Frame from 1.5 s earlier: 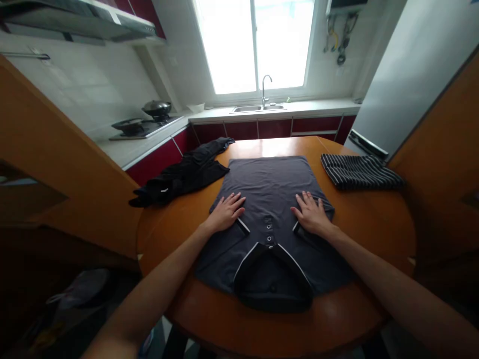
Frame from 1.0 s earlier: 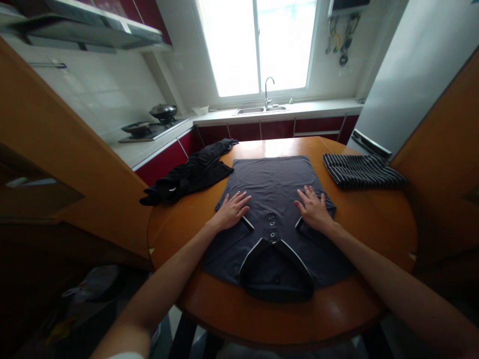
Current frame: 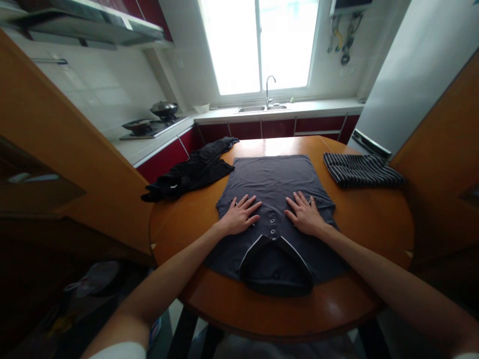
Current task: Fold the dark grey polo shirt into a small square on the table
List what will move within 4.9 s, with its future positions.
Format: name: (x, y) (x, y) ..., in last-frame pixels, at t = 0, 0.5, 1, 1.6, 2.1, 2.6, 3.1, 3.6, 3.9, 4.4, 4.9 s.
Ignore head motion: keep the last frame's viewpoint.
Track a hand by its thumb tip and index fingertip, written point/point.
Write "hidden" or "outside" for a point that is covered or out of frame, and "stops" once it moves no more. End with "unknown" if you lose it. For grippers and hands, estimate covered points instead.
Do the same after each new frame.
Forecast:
dark grey polo shirt: (272, 211) (271, 211) (272, 212) (272, 211) (273, 214) (274, 213) (274, 213) (273, 214) (273, 211) (272, 196) (273, 196)
left hand: (259, 217)/(262, 203) (260, 219)/(263, 203) (254, 227)/(257, 202) (253, 245)/(264, 214) (245, 280)/(256, 272) (242, 277)/(245, 280) (239, 276)/(253, 264) (238, 276)/(253, 271) (240, 259)/(249, 255) (251, 207)/(252, 203) (236, 204)/(235, 201)
right hand: (285, 211)/(286, 199) (284, 211)/(286, 198) (284, 211)/(286, 198) (291, 234)/(281, 213) (309, 282)/(297, 276) (313, 278)/(304, 281) (313, 277)/(298, 268) (315, 277)/(300, 272) (314, 264)/(303, 263) (293, 202)/(289, 200) (310, 205)/(308, 202)

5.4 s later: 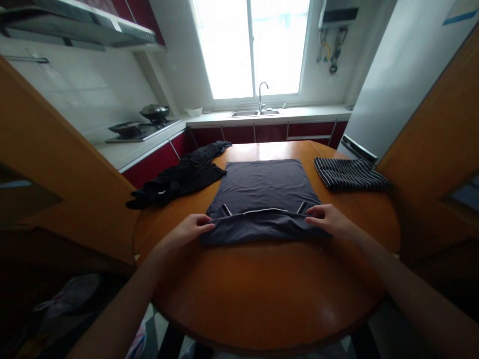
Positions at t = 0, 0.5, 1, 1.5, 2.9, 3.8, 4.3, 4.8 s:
dark grey polo shirt: (265, 202) (265, 209) (266, 220) stops
left hand: (218, 225)/(215, 227) (208, 256)/(208, 258) (202, 277)/(213, 265) (237, 302)/(252, 277) (264, 281)/(271, 248) (245, 291)/(254, 260) (212, 267)/(217, 266) (250, 271)/(254, 244)
right hand: (305, 219)/(304, 216) (324, 254)/(321, 259) (334, 278)/(322, 273) (306, 284)/(289, 281) (274, 277)/(267, 245) (292, 279)/(285, 247) (287, 278)/(281, 247) (274, 274)/(270, 242)

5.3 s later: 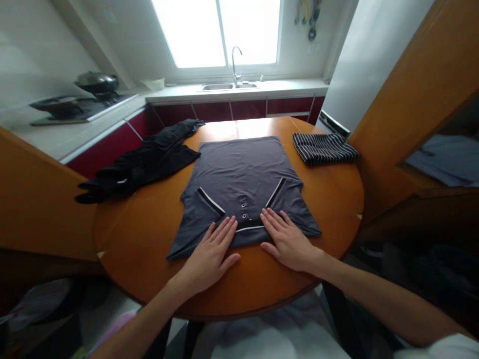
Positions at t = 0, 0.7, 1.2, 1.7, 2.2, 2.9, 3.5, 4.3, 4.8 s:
dark grey polo shirt: (243, 193) (242, 197) (244, 196) (244, 195) (243, 195) (243, 192) (244, 194) (242, 194) (245, 208)
left hand: (238, 253)/(240, 223) (256, 262)/(254, 228) (208, 266)/(205, 240) (204, 273)/(192, 244) (234, 258)/(238, 229) (216, 244)/(238, 227) (172, 253)/(192, 239) (177, 254)/(196, 247) (165, 284)/(186, 274)
right hand: (263, 244)/(259, 216) (273, 242)/(263, 220) (269, 249)/(260, 224) (269, 247)/(260, 223) (270, 245)/(259, 223) (275, 232)/(258, 223) (316, 228)/(298, 225) (317, 232)/(301, 231) (338, 249)/(319, 248)

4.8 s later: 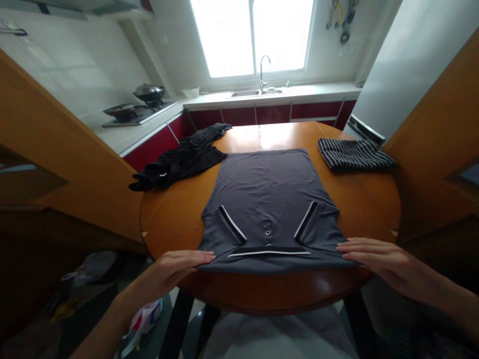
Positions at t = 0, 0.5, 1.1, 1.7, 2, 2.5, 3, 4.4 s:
dark grey polo shirt: (268, 207) (269, 197) (268, 187) (267, 185) (267, 184) (267, 183) (268, 185) (269, 204)
left hand: (194, 266)/(211, 261) (216, 212)/(218, 219) (226, 186)/(224, 189) (224, 181)/(224, 182) (224, 179)/(223, 180) (259, 188)/(261, 177) (245, 192)/(241, 180) (199, 206)/(200, 205)
right hand: (366, 262)/(343, 257) (334, 210)/(332, 218) (310, 180)/(311, 186) (309, 174)/(310, 178) (308, 173)/(308, 177) (275, 182)/(273, 172) (295, 181)/(299, 172) (336, 198)/(334, 199)

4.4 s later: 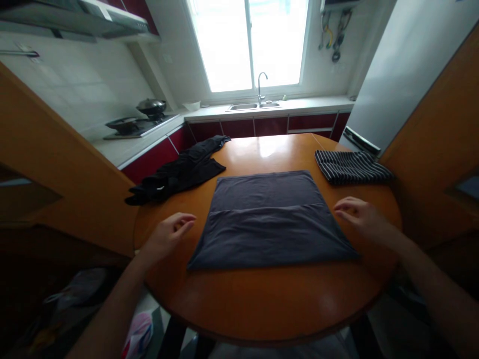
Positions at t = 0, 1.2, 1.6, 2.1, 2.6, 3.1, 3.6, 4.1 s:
left hand: (196, 222)/(197, 220) (219, 207)/(218, 207) (265, 230)/(267, 211) (228, 223)/(224, 208) (228, 263)/(237, 239) (202, 267)/(210, 245) (205, 262)/(212, 244) (206, 263)/(212, 244)
right hand: (336, 211)/(334, 213) (317, 197)/(318, 199) (272, 226)/(267, 208) (311, 211)/(314, 198) (308, 245)/(303, 223) (347, 242)/(338, 225) (335, 228)/(334, 233) (338, 225)/(339, 230)

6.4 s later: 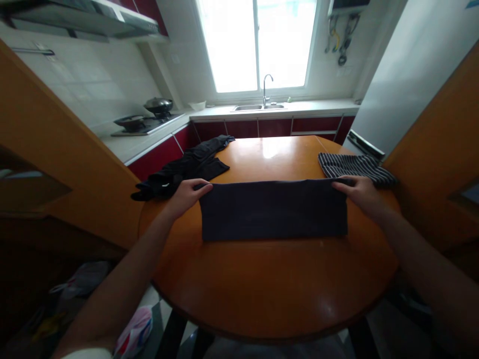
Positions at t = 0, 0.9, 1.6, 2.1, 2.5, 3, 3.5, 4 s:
left hand: (214, 186)/(213, 189) (253, 190)/(256, 182) (270, 204)/(273, 193) stops
right hand: (330, 184)/(331, 184) (289, 190)/(288, 182) (273, 200)/(276, 190) (300, 187)/(310, 181) (274, 206)/(272, 194) (293, 190)/(298, 182) (280, 198)/(284, 187) (308, 181)/(309, 176)

